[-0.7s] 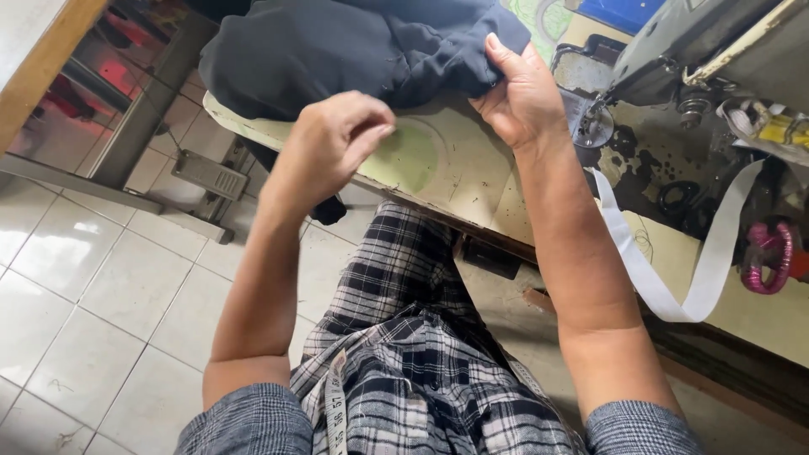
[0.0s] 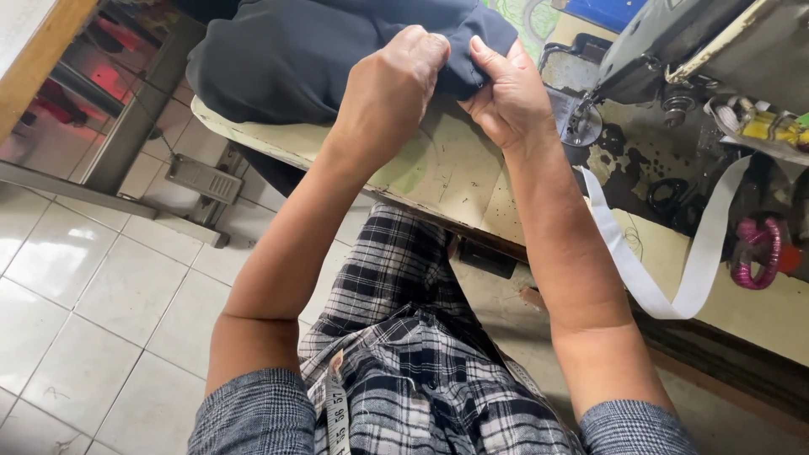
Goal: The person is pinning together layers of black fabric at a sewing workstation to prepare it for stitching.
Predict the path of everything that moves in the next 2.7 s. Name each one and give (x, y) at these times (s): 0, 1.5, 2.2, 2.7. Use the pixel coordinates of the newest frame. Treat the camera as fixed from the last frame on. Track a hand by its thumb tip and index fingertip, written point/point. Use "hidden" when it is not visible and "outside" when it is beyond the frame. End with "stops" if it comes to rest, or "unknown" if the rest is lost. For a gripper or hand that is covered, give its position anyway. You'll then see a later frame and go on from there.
left hand: (431, 63)/(435, 68) (416, 81)/(408, 85) (423, 67)/(427, 72) (398, 138)/(375, 148)

